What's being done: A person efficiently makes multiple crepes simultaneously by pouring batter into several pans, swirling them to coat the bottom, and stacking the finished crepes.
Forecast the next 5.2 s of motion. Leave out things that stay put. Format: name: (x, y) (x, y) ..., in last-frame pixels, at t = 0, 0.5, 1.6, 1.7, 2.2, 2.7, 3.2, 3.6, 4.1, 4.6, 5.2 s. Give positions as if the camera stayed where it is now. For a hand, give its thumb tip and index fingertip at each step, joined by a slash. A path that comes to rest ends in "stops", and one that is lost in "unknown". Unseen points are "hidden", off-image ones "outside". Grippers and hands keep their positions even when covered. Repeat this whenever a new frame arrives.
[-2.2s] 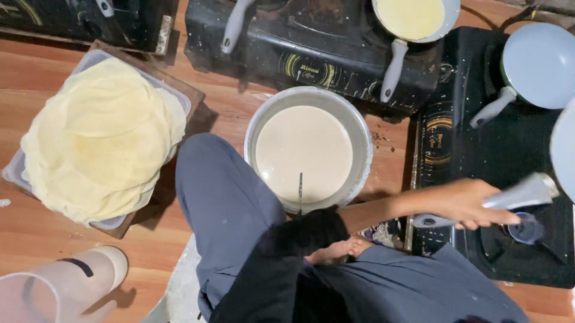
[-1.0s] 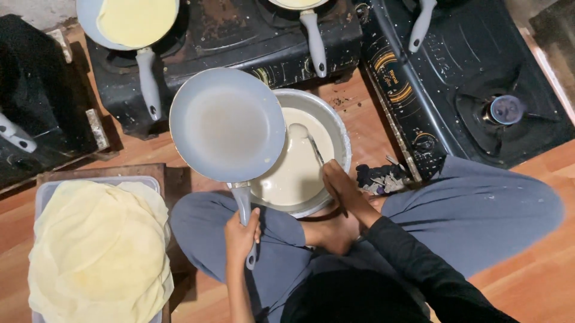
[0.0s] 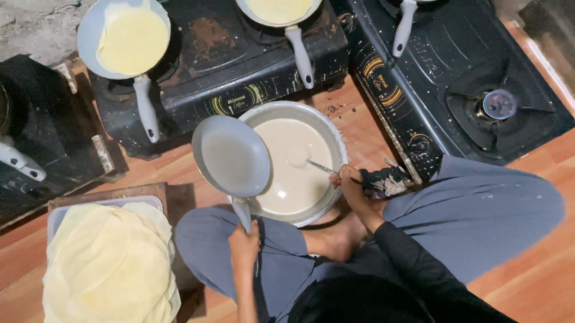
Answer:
grey frying pan: (232, 158) (256, 155) (235, 137) (237, 141) (255, 161) (258, 134) (259, 136) (266, 161) (258, 180) (223, 140) (293, 49)
long-handled metal ladle: (327, 170) (300, 147) (311, 180) (312, 177) (324, 168) (334, 175) (329, 182) (332, 179) (368, 168) (383, 170) (362, 182)
left hand: (255, 224)/(255, 230) (282, 222)/(283, 232) (268, 210)/(263, 217) (264, 213)/(260, 219) (287, 228)/(288, 233) (307, 210)/(304, 222) (293, 210)/(296, 227) (271, 228)/(270, 239) (241, 244)/(236, 263) (229, 241)/(226, 248) (313, 185)/(308, 190)
right hand: (343, 172)/(340, 179) (317, 169)/(314, 174) (329, 200)/(332, 205) (333, 198)/(333, 202) (349, 197)/(346, 200) (371, 219)/(360, 215) (361, 216)/(354, 220) (364, 205)/(362, 215) (390, 190)/(387, 194) (401, 190)/(400, 196) (386, 197)/(379, 205)

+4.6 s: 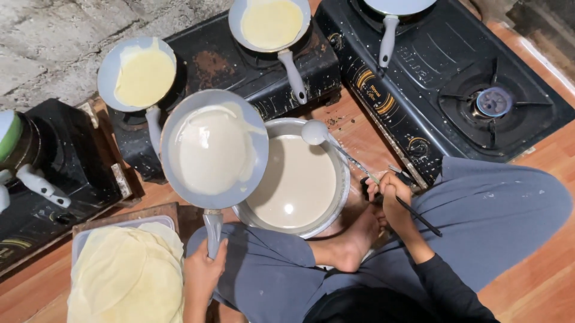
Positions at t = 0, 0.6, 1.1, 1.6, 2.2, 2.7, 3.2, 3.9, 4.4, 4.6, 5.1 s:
grey frying pan: (214, 151) (261, 71) (442, 1) (419, 43) (405, 69) (413, 67) (451, 77) (517, 87) (513, 95) stops
grey frying pan: (398, 4) (398, 4) (398, 4) (398, 4) (398, 4) (398, 4) (398, 4) (398, 4) (398, 4) outside outside
long-handled metal ladle: (364, 170) (349, 184) (343, 192) (344, 193) (324, 187) (310, 196) (314, 197) (348, 193) (344, 184) (351, 181) (346, 183)
left hand: (225, 244)/(223, 251) (298, 187)/(295, 193) (410, 130)/(400, 135) (375, 137)/(363, 136) (388, 176)/(385, 178) (392, 177)/(389, 178) (418, 163)/(410, 176) (461, 137)/(450, 140) (438, 68)/(428, 61) (401, 30)/(383, 38) (366, 86)/(362, 90)
right hand: (385, 189)/(383, 193) (375, 198)/(369, 206) (357, 201)/(349, 205) (357, 202)/(351, 208) (352, 211)/(348, 216) (336, 237)/(337, 240) (337, 226)/(341, 234) (358, 198)/(349, 198) (354, 194)/(348, 199) (360, 193)/(355, 199) (355, 201)/(352, 204)

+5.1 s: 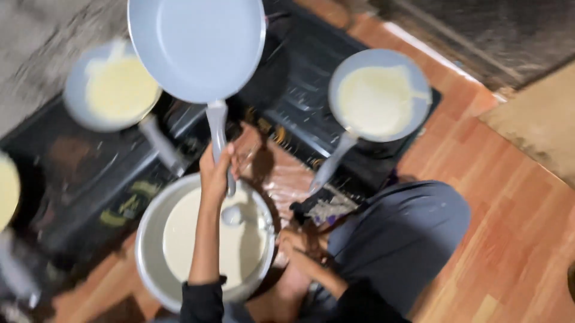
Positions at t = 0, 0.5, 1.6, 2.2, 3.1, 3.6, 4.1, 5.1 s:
grey frying pan: (198, 38) (113, 286) (160, 269) (133, 255) (131, 272) (138, 261) (125, 262) (156, 302)
long-handled metal ladle: (268, 231) (246, 235) (174, 278) (178, 272) (195, 300) (198, 294) (191, 300) (257, 248)
left hand: (230, 149)/(230, 151) outside outside (218, 319)/(216, 317) outside outside/(214, 322) outside/(202, 321) outside
right hand: (283, 246)/(281, 250) (256, 244)/(256, 248) (195, 293)/(193, 297) (209, 289)/(217, 298) (222, 318)/(217, 317) (235, 316)/(229, 320) outside (284, 261)/(280, 268)

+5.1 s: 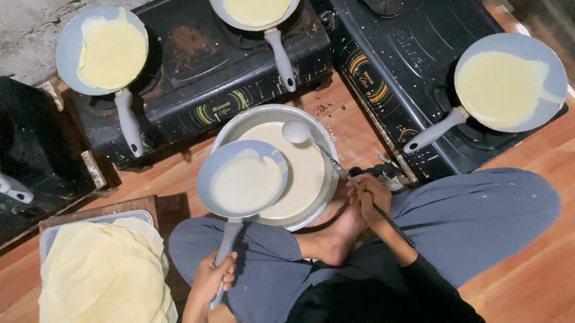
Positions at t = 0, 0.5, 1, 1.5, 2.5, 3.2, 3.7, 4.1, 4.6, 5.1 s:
grey frying pan: (243, 179) (266, 150) (278, 95) (233, 46) (263, 77) (285, 113) outside outside outside (351, 112)
long-handled metal ladle: (343, 172) (358, 165) (358, 171) (349, 175) (344, 180) (345, 187) (333, 192) (332, 178) (336, 176) (333, 181)
left hand: (233, 257)/(236, 260) (261, 254)/(258, 255) (294, 228)/(289, 227) (285, 204)/(280, 202) (265, 208)/(254, 214) (249, 230)/(244, 233) (382, 45)/(381, 49) (399, 20)/(395, 26) (400, 24)/(396, 33) (343, 138)/(337, 125)
right hand: (364, 193)/(359, 197) (376, 185)/(372, 190) (373, 187)/(372, 198) (369, 196)/(366, 204) (362, 199)/(358, 204) (360, 202)/(356, 208) (352, 207)/(344, 208) (346, 192)/(344, 193) (352, 186)/(349, 189) (337, 191)/(336, 190)

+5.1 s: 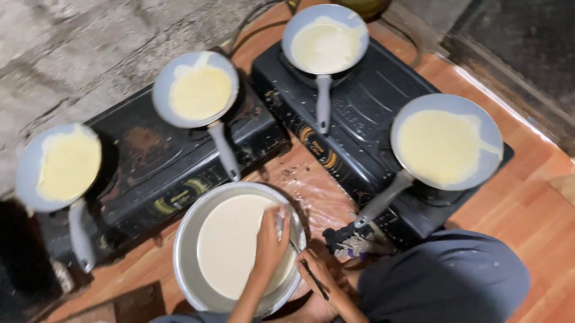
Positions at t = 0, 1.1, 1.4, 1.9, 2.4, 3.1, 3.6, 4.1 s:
grey frying pan: (196, 90) (107, 160) outside outside outside (7, 280) (31, 267) (50, 263)
long-handled metal ladle: (297, 252) (294, 264) stops
thin pale yellow crepe: (199, 91) (104, 169) outside outside outside outside outside outside
left hand: (287, 220)/(281, 207) outside outside outside outside outside outside outside
right hand: (302, 265)/(300, 264) (197, 203)/(198, 211) outside outside outside (167, 287)/(165, 287) (176, 279)/(176, 279) (187, 271)/(186, 274)

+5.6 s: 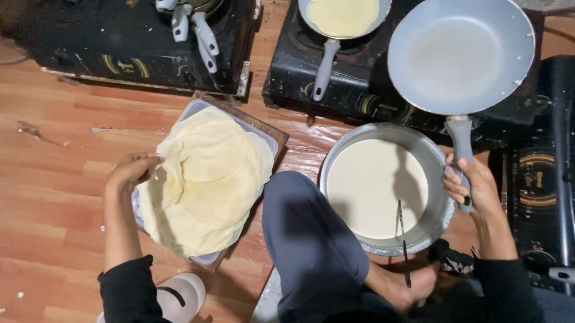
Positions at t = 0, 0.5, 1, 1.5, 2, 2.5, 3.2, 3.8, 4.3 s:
grey frying pan: (461, 56) (548, 26) (518, 35) (488, 43) stops
left hand: (159, 160)/(153, 166) (157, 175)/(159, 175) (164, 159)/(169, 167) (172, 160)/(169, 162) (172, 162)/(169, 158) (169, 163)/(170, 160) (163, 168)/(163, 161) (150, 175)/(150, 168) (140, 183)/(134, 174)
right hand: (463, 159)/(450, 159) (528, 85)/(516, 90) (510, 99)/(489, 102) (406, 135)/(401, 133) (202, 160)/(206, 160) (194, 163)/(198, 162) (201, 163)/(204, 164) stops

